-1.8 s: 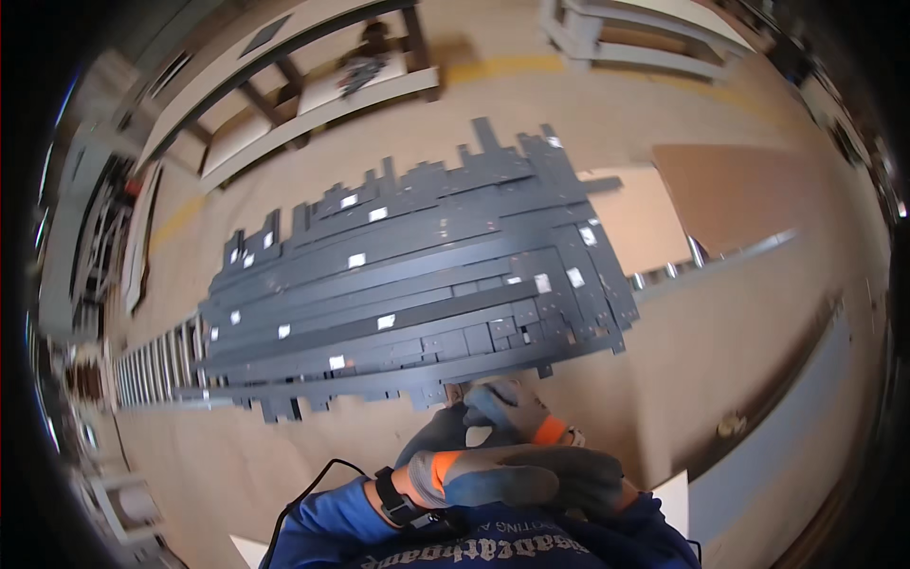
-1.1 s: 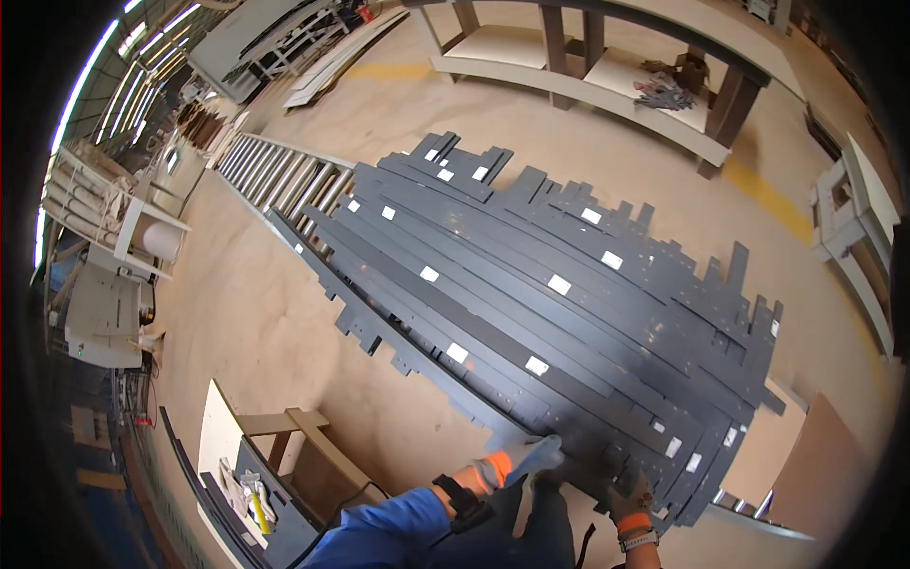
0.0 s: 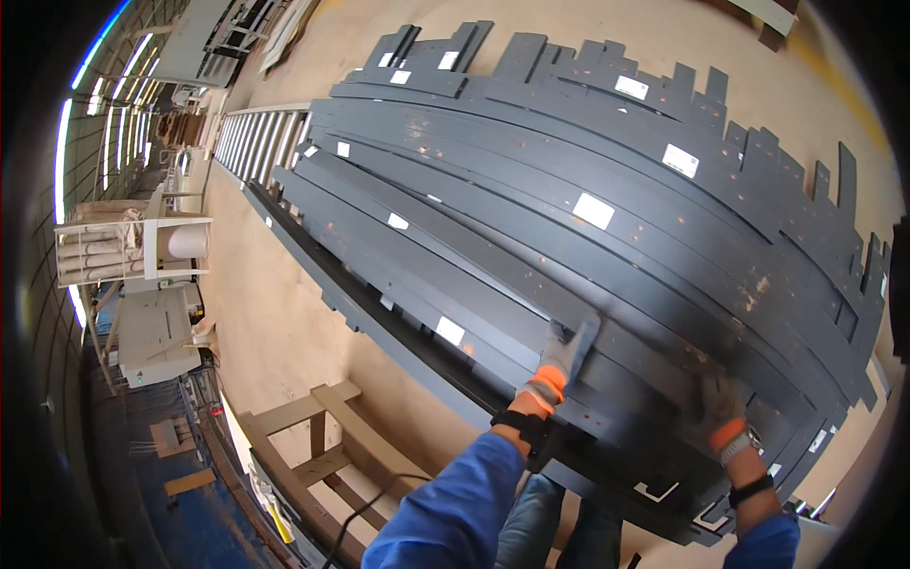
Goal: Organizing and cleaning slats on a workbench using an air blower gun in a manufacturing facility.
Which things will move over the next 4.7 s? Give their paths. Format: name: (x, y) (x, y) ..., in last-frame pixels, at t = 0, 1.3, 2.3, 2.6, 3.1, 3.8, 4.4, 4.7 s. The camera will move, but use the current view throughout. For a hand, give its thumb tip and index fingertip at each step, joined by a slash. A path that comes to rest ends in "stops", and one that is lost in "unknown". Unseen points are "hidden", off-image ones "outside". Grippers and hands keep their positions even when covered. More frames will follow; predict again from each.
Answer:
long dark gray slat: (469, 265) (575, 366) (487, 322) (480, 322) (517, 339) (525, 347) stops
long dark gray slat: (498, 245) (498, 245) (498, 245) (498, 245) (560, 276) (572, 285) (573, 292) (566, 312)
left hand: (586, 317)/(580, 314) (556, 375)/(571, 363) (558, 367)/(569, 372) (563, 369)/(563, 377) (554, 371)/(562, 372) stops
right hand: (686, 418)/(705, 382) (684, 387)/(733, 377) (673, 345)/(705, 360) (669, 349)/(694, 361) (632, 376)/(668, 333) (638, 380)/(675, 344) (649, 376)/(677, 341) (645, 375)/(667, 353)

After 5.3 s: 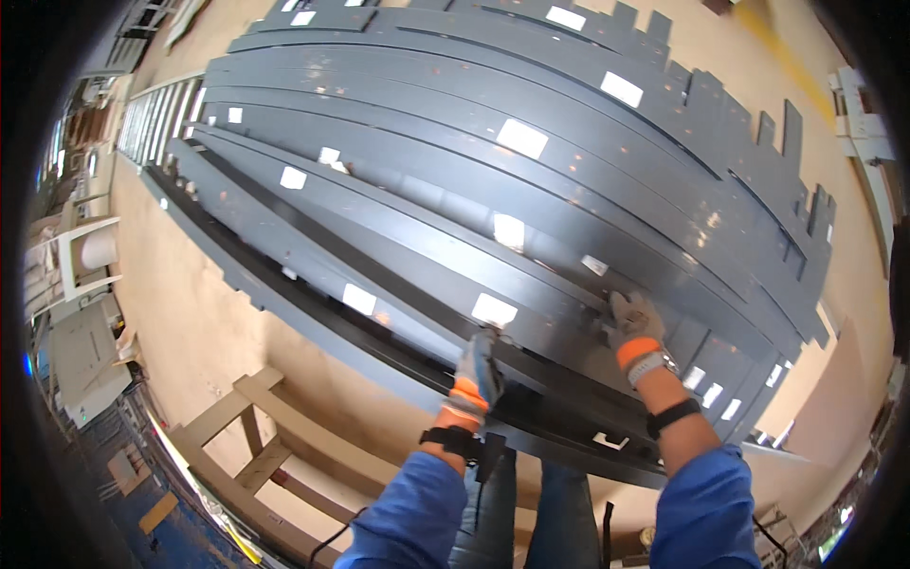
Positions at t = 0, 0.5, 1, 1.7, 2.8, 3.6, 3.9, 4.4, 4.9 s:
long dark gray slat: (424, 306) (398, 309) (377, 294) (355, 300) (368, 320) (370, 321) (360, 324) (350, 324) (357, 333)
long dark gray slat: (448, 248) (408, 297) (395, 287) (381, 290) (398, 311) (391, 312) (385, 319) (382, 321) (372, 337)
long dark gray slat: (469, 185) (469, 185) (469, 185) (469, 185) (446, 227) (452, 271) (440, 233) (429, 269) (436, 238)
left hand: (490, 341)/(497, 339) (440, 340)/(491, 326) (481, 347)/(501, 332) (381, 321)/(418, 304) (375, 349)/(424, 328) (373, 349)/(425, 326) (358, 361)/(414, 330) (357, 374)/(416, 342) (364, 377)/(422, 350)
right hand: (605, 327)/(616, 298) (554, 414)/(562, 379) (544, 432)/(561, 380) (572, 480)/(572, 420) (601, 323)/(615, 290) (601, 386)/(624, 321) (619, 347)/(638, 291) (591, 377)/(599, 335) (603, 330)/(611, 297)

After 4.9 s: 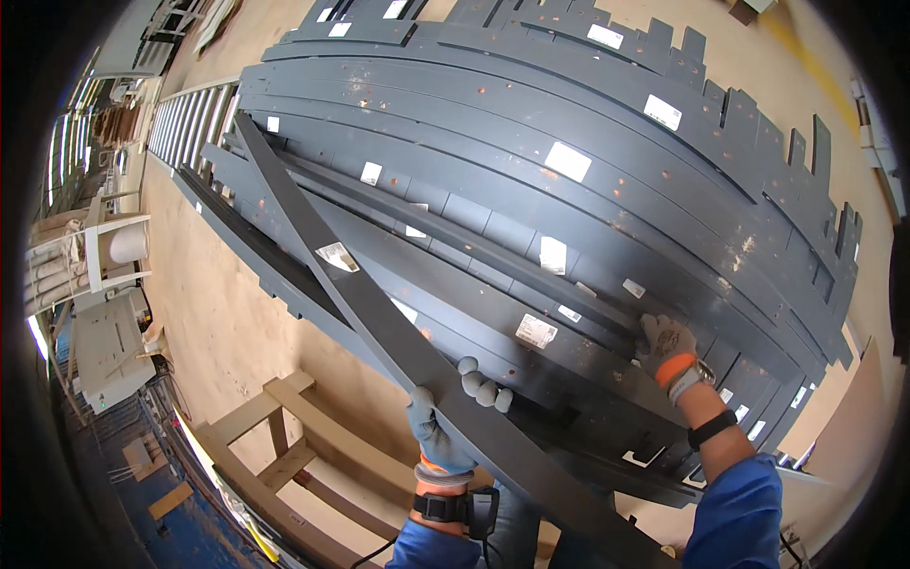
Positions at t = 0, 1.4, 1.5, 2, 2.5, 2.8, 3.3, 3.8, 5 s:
long dark gray slat: (405, 351) (372, 378) (369, 387) (410, 358) (413, 369) (407, 376) (420, 369) (407, 381) hidden
long dark gray slat: (409, 346) (382, 366) (381, 374) (418, 347) (422, 358) (415, 366) (428, 361) (416, 372) hidden
long dark gray slat: (476, 249) (444, 280) (443, 277) (441, 322) (436, 351) (416, 365) (425, 361) (422, 367) outside
left hand: (411, 395)/(469, 370) (427, 452)/(474, 411) (428, 468)/(476, 426) (493, 399)/(526, 393) (494, 419)/(493, 401) (480, 431)/(479, 412) (480, 421)/(485, 403) (345, 335)/(405, 322) unknown
right hand: (641, 351)/(650, 318) (675, 438)/(680, 403) (675, 438)/(681, 402) (635, 478)/(647, 437) (592, 521)/(617, 468) (587, 544)/(605, 470) (566, 532)/(597, 472) (577, 557)/(610, 503) unknown

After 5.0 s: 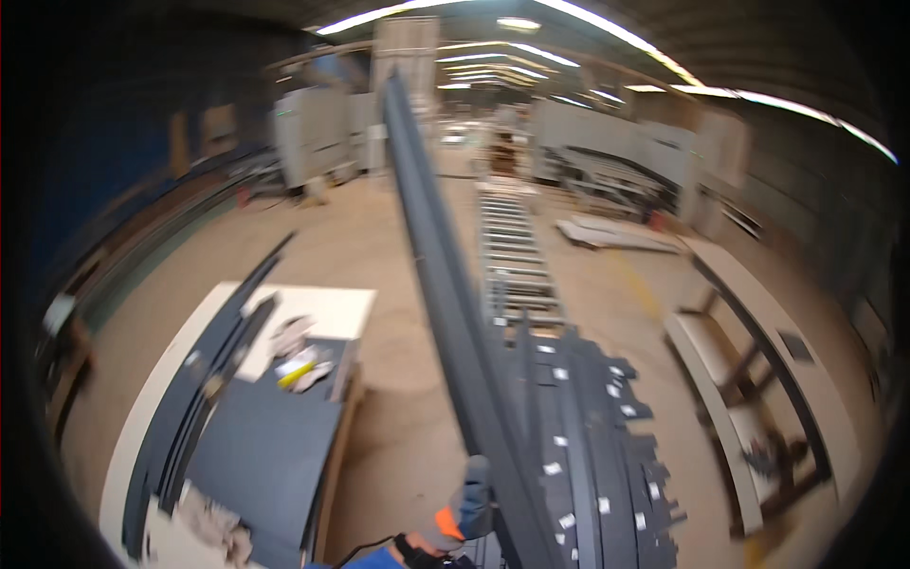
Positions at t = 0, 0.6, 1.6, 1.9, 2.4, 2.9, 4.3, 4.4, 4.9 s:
long dark gray slat: (469, 391) (226, 419) (251, 464) (210, 511) (254, 568) outside (253, 489) (227, 466) (133, 348)
long dark gray slat: (479, 387) (229, 410) (249, 458) (205, 503) (247, 562) outside (250, 485) (223, 461) (130, 343)
long dark gray slat: (489, 383) (232, 401) (248, 452) (202, 496) (239, 556) outside (247, 480) (220, 457) (127, 338)
left hand: (475, 469)/(514, 475) (253, 447)/(289, 443) (226, 464)/(238, 449) (237, 488)/(239, 461) (270, 546)/(264, 524) outside/(275, 551) outside/(207, 567) (205, 564)/(174, 545) (99, 418)/(82, 394)
right hand: outside/(551, 567) (410, 566)/(429, 522) (365, 438)/(353, 406) (366, 440)/(340, 404) (371, 476)/(340, 445) (366, 510)/(331, 477) (309, 405)/(284, 389) (285, 382)/(260, 365) (193, 295)/(179, 275)

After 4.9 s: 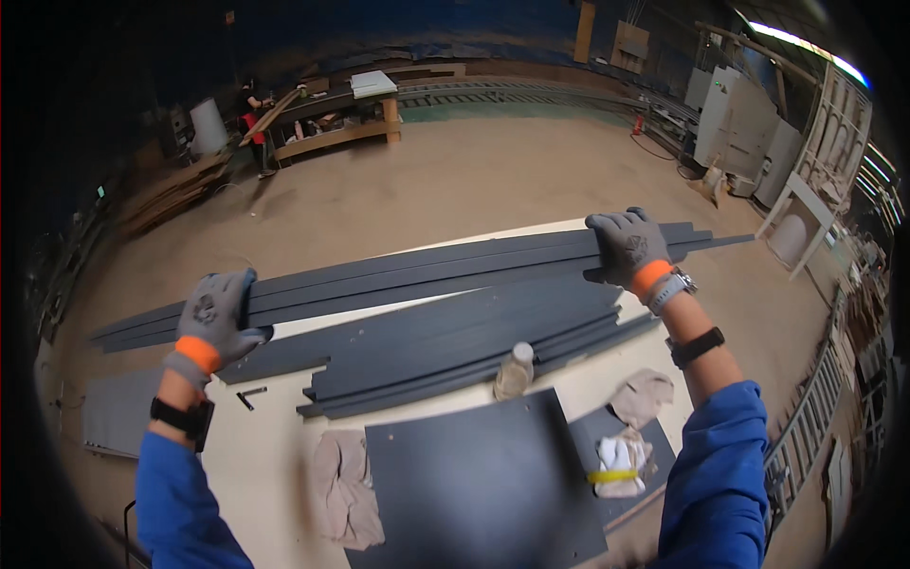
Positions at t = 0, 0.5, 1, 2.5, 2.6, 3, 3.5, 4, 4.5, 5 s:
long dark gray slat: (412, 289) (439, 300) (431, 314) (436, 322) (440, 319) (461, 311) (455, 313) (446, 322) (439, 303) (442, 306)
long dark gray slat: (412, 275) (437, 290) (430, 306) (434, 312) (438, 310) (459, 304) (453, 306) (443, 315) (437, 297) (440, 299)
long dark gray slat: (411, 260) (435, 281) (428, 297) (432, 304) (436, 302) (457, 296) (451, 299) (440, 309) (434, 290) (438, 291)
row of dark gray slats: (448, 341) (448, 341) (448, 341) (448, 341) (448, 341) (448, 341) (448, 341) (508, 350) (509, 350) (505, 359)
clear plastic bottle with white cap: (515, 373) (515, 373) (515, 373) (515, 373) (515, 373) (521, 369) (588, 340) (638, 358) (645, 377) (635, 365)
left hand: (258, 336)/(245, 281) (356, 308)/(343, 280) (358, 312)/(351, 288) (389, 305)/(368, 302) (390, 304)/(370, 300) (411, 297)/(395, 281) (433, 301)/(411, 291) (446, 300)/(425, 292) (503, 287)/(479, 272) (500, 284)/(477, 271)
right hand: (589, 274)/(589, 224) (541, 258)/(537, 231) (525, 275)/(517, 251) (508, 274)/(519, 263) (510, 274)/(520, 261) (534, 390)/(529, 346) (644, 321)/(652, 305) (660, 359)/(673, 337) (670, 381)/(687, 360) (661, 369)/(672, 345)

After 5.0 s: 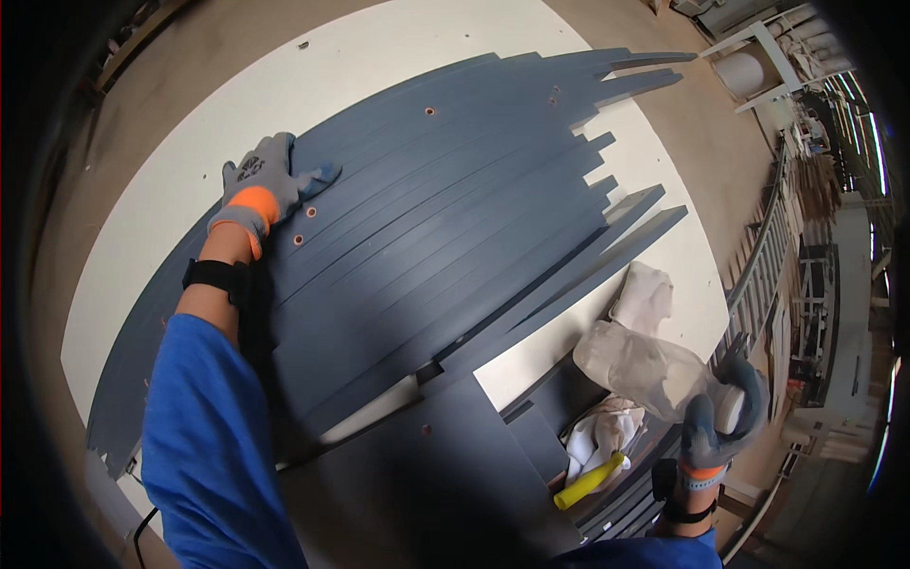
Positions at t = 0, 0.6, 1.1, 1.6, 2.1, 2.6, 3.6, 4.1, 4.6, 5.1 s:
long dark gray slat: (299, 165) (258, 174) stops
long dark gray slat: (293, 156) (253, 167) stops
long dark gray slat: (287, 148) (248, 160) stops
row of dark gray slats: (391, 256) (341, 243) stops
clear plastic bottle with white cap: (654, 376) (701, 386) (720, 359) (712, 351) hidden hidden hidden hidden hidden hidden
left hand: (330, 167)/(284, 148) (170, 293)/(128, 250) (184, 514)/(147, 515) outside outside (604, 558)/(615, 554) (680, 547)/(683, 525) (712, 478)/(702, 463) (670, 496)/(662, 489) (595, 563)/(594, 551)
right hand: (703, 407)/(735, 365) (737, 402)/(768, 381) (753, 352)/(767, 352) (740, 355)/(774, 350) outside outside outside outside outside outside

